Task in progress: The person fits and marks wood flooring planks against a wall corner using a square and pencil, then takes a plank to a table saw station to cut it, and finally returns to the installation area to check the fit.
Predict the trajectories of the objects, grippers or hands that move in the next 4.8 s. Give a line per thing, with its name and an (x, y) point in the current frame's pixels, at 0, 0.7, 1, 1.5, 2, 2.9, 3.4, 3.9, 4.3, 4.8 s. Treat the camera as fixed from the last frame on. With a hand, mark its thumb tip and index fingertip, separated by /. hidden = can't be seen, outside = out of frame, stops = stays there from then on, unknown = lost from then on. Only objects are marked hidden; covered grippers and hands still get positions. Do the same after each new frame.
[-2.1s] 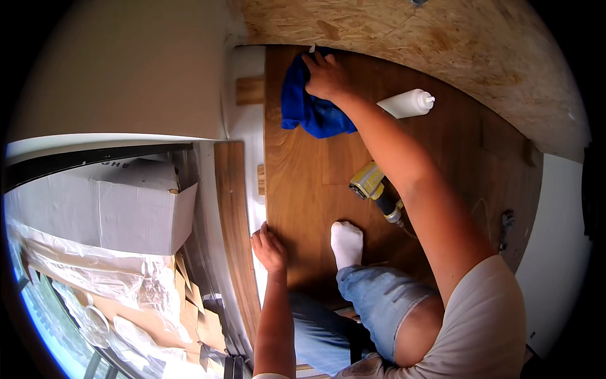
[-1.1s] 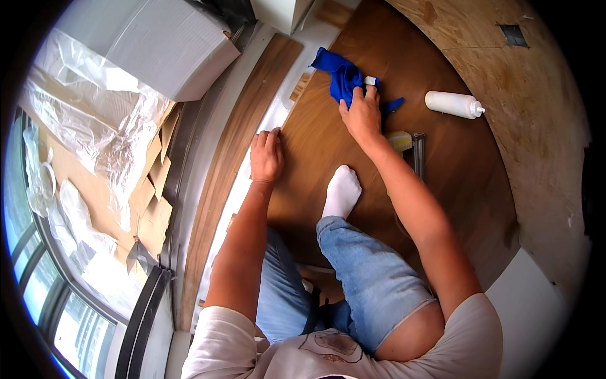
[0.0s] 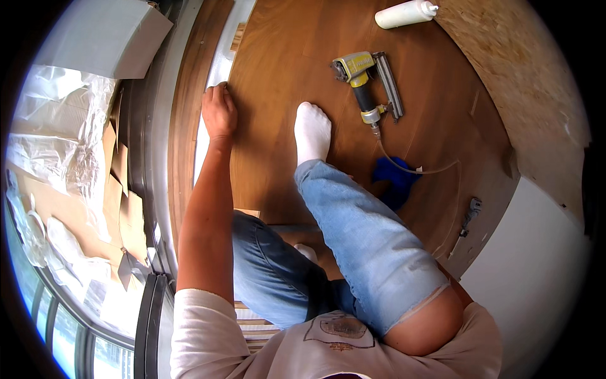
yellow pneumatic nail gun: (365, 83) (365, 83) (365, 83) (360, 76) (358, 79) (412, 84) stops
metal try square: (289, 228) (289, 228) (289, 228) (290, 229) (281, 230) (257, 67) (271, 46) (274, 45) (270, 46) (258, 48)
red pencil: hidden hidden hidden (368, 80) hidden hidden hidden (313, 90) (299, 89) (303, 89)
left hand: (224, 90)/(225, 83) (224, 91)/(217, 83) (242, 194)/(234, 197) (268, 238)/(268, 243) (262, 238)/(260, 242) (212, 84)/(200, 84) (225, 70)/(215, 73) (226, 74)/(216, 76) (226, 72)/(217, 76) (249, 64)/(217, 74)
right hand: (309, 124)/(310, 116) (298, 106)/(300, 114) (338, 132)/(338, 131) (353, 87)/(370, 75) (348, 101)/(362, 96) (399, 95)/(410, 98) (403, 97)/(415, 95) (317, 92)/(313, 71) (304, 89)/(302, 63) (305, 87)/(304, 63)

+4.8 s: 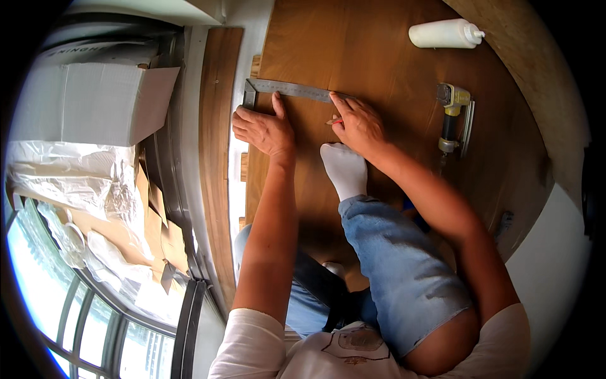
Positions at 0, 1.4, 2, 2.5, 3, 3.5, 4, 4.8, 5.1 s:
metal try square: (282, 88) (265, 82) (284, 89) (296, 89) (291, 94) (278, 89) (292, 116) (314, 116) (317, 122)
red pencil: (335, 121) hidden (376, 89) (376, 89) (375, 95) hidden hidden hidden (529, 169)
short dark wood flooring plank: hidden hidden (531, 134) (531, 134) (531, 134) (531, 134) (515, 122) (533, 122) (538, 145)
left hand: (277, 93)/(244, 107) (283, 93)/(245, 103) (248, 102)/(236, 109) (256, 98)/(243, 104) (259, 100)/(244, 108) (245, 102)/(230, 105) (258, 125)/(242, 124) (281, 123)/(260, 120) (411, 103)/(396, 83)
right hand: (338, 119)/(336, 92) (282, 84)/(277, 76) (377, 99)/(382, 92) (367, 96)/(380, 93) (367, 100)/(378, 98) (481, 107)/(478, 105) (499, 131)/(509, 126) (534, 133)/(529, 125) (538, 165)/(532, 149)

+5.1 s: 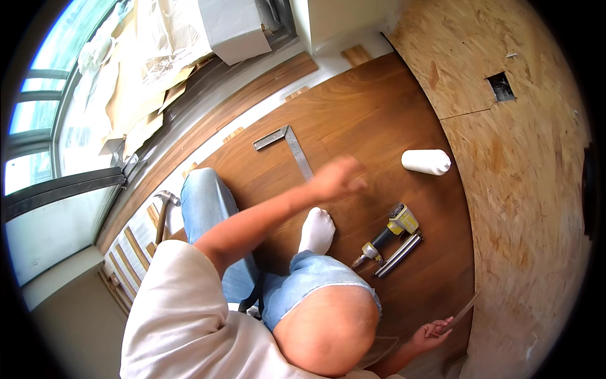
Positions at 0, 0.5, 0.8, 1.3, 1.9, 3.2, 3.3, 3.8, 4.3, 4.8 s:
red pencil: (437, 331) (387, 278) (409, 253) (329, 83) (334, 84) (332, 87) (331, 87) (327, 89) (327, 90) (338, 86)
short dark wood flooring plank: (461, 316) (436, 253) (301, 184) (230, 104) (248, 96) (246, 94) (246, 93) (250, 89) (246, 93) (242, 101)
left hand: (362, 187)/(363, 169) (388, 257)/(395, 248) (238, 201)/(252, 177) (192, 146)/(193, 140) (209, 141)/(198, 149) (234, 135)/(221, 102) (236, 131)/(223, 102) (236, 128)/(221, 101) (236, 128)/(221, 103) (245, 123)/(227, 103)
right hand: (450, 330)/(452, 316) (383, 273)/(381, 268) (405, 241)/(412, 226) (316, 85)/(318, 80) (323, 84)/(329, 82) (324, 84)/(328, 79) (324, 84)/(329, 79) (320, 85)/(325, 79) (321, 85)/(326, 80) (329, 83)/(334, 79)

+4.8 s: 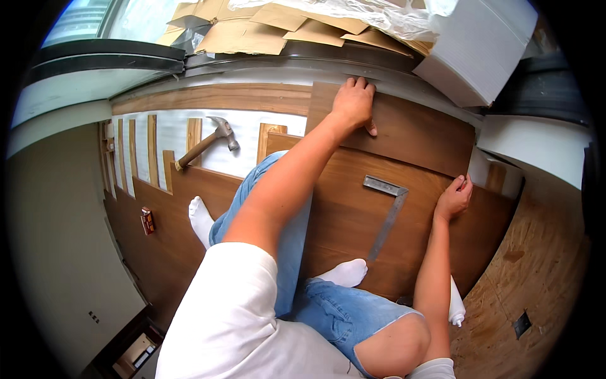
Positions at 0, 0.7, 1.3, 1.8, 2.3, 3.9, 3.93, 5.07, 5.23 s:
left hand: (371, 132)/(370, 92) (371, 132)/(371, 89) (321, 89)/(317, 75) (312, 92)/(313, 77) (310, 94)/(315, 77) (310, 86)/(301, 69) (307, 88)/(298, 71) (327, 134)/(304, 113) (325, 136)/(304, 112)

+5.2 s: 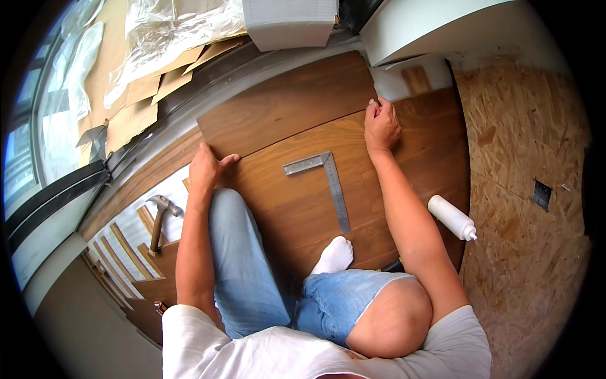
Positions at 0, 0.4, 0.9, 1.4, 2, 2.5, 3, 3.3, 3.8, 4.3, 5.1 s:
metal try square: (334, 182) (334, 182) (334, 182) (334, 182) (334, 182) (334, 182) (334, 182) (334, 182) (336, 187) (338, 171) (366, 207)
red pencil: (378, 109) (380, 110) (379, 113) (378, 111) (378, 113) (375, 112) (371, 110) (384, 111) (363, 195) hidden hidden
short dark wood flooring plank: (289, 100) (292, 101) (294, 103) (294, 101) (294, 101) (298, 99) (305, 97) (304, 100) (294, 98) (294, 98) (254, 81)
left hand: (236, 157)/(208, 150) (251, 137)/(217, 118) (286, 94)/(264, 73) (282, 97)/(266, 76) (282, 95)/(267, 76) (279, 96)/(264, 77) (277, 95)/(264, 75) (284, 105)/(274, 80) (296, 167)/(293, 148) (296, 164)/(292, 154) (226, 121)/(211, 124)
right hand: (373, 101)/(380, 99) (374, 102)/(381, 97) (376, 106)/(380, 99) (374, 106)/(378, 97) (374, 106)/(379, 97) (371, 106)/(377, 98) (371, 106)/(375, 98) (382, 104)/(382, 98) (359, 189)/(360, 180) (334, 194)/(344, 188) (349, 214)/(359, 216)

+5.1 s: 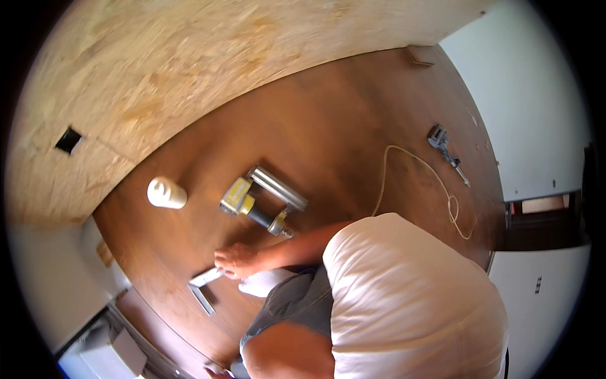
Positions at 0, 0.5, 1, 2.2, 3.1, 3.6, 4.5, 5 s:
metal try square: (205, 278) (216, 265) (216, 255) (187, 272) (129, 285) (136, 293) stops
red pencil: hidden hidden (235, 246) (209, 267) (130, 255) (131, 257) hidden hidden
short dark wood flooring plank: (166, 336) (169, 322) (165, 317) (159, 332) stops
left hand: (198, 350)/(204, 357) (206, 356)/(220, 361) (206, 352)/(219, 358) (195, 298)/(190, 293) (139, 286)/(128, 291) (142, 287)/(130, 286) stops
right hand: (227, 272)/(225, 265) (235, 262)/(229, 255) (236, 255)/(229, 247) (209, 277)/(205, 272) (132, 264)/(125, 260) stops

